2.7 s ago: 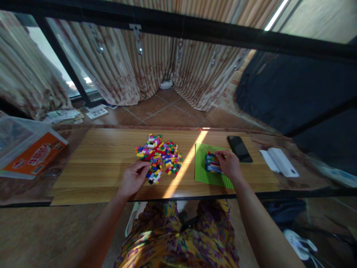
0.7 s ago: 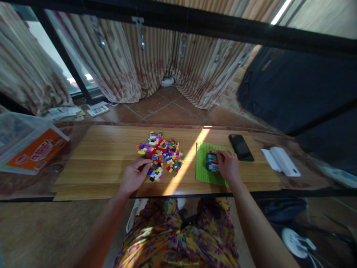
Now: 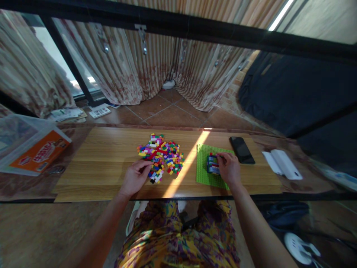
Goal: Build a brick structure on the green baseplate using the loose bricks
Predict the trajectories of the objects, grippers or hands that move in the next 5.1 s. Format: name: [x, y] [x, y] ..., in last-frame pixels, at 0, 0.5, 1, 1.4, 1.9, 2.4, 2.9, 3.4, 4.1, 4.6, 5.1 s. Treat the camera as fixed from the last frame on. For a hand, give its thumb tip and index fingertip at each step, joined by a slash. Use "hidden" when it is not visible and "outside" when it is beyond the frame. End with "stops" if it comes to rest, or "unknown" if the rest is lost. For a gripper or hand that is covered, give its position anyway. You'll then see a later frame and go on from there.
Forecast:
small red brick: hidden hidden hidden hidden [178, 177] [179, 174] [179, 173] [191, 168] hidden hidden hidden
right hand: [218, 156]/[216, 156] [218, 154]/[215, 156] [218, 154]/[215, 157] [218, 154]/[216, 156] [180, 175]/[177, 173] [181, 175]/[178, 173] [181, 174]/[179, 175] [194, 169]/[191, 169] [225, 154]/[218, 149] [221, 154]/[213, 148] [222, 154]/[220, 149]

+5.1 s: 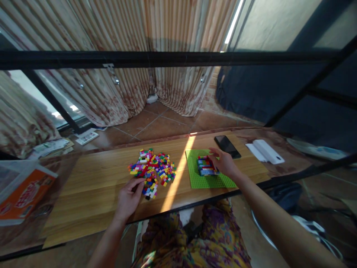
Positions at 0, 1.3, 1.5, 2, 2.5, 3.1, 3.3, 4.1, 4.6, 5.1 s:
right hand: [209, 156]/[207, 151] [206, 157]/[204, 160] [207, 158]/[205, 161] [205, 160]/[204, 159] [206, 160]/[204, 159] [206, 161]/[203, 160] [206, 161]/[202, 161] [208, 159]/[205, 159] stops

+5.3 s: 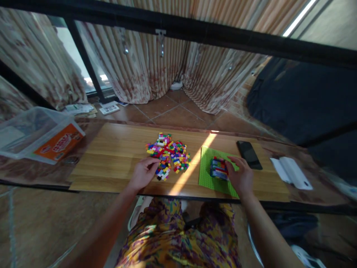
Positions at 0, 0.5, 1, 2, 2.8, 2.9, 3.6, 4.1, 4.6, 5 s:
small white brick: hidden [164, 174] [173, 174] [189, 176] [235, 169] [238, 164] [229, 161] stops
right hand: [225, 161]/[224, 159] [161, 181]/[163, 174] [174, 177]/[172, 170] [190, 178]/[189, 176] [233, 170]/[232, 167] [238, 166]/[237, 164] [229, 162]/[229, 162] [228, 162]/[227, 162] [228, 162]/[228, 162] [227, 158]/[231, 168]

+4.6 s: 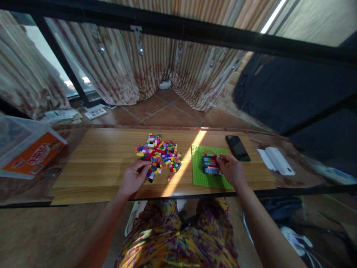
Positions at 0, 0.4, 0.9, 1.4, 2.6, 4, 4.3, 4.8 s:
small white brick: [218, 157] [217, 157] [216, 157] [218, 159] [207, 194] [200, 177] [195, 173] [196, 174]
left hand: [149, 167]/[151, 165] [149, 167]/[151, 164] [149, 167]/[152, 164] [149, 167]/[151, 165] [154, 154]/[156, 151] [202, 179]/[202, 178] [197, 176]/[197, 173] [197, 177]/[198, 173]
right hand: [218, 158]/[218, 158] [217, 154]/[221, 163] [217, 155]/[219, 161] [220, 155]/[221, 164] [211, 191]/[208, 201] [212, 177]/[207, 178] [224, 157]/[219, 157] [215, 156]/[213, 160]

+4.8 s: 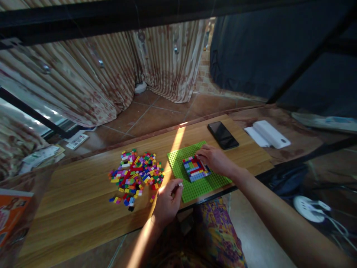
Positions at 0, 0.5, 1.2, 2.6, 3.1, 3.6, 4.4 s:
small white brick: [181, 185] [181, 185] [181, 184] [178, 182] [191, 171] [199, 157] [196, 158]
right hand: [197, 156]/[197, 160] [197, 157]/[199, 163] [201, 156]/[197, 157] [181, 186]/[179, 184] [194, 173]/[192, 171] [201, 159]/[200, 159] [198, 159]/[196, 158]

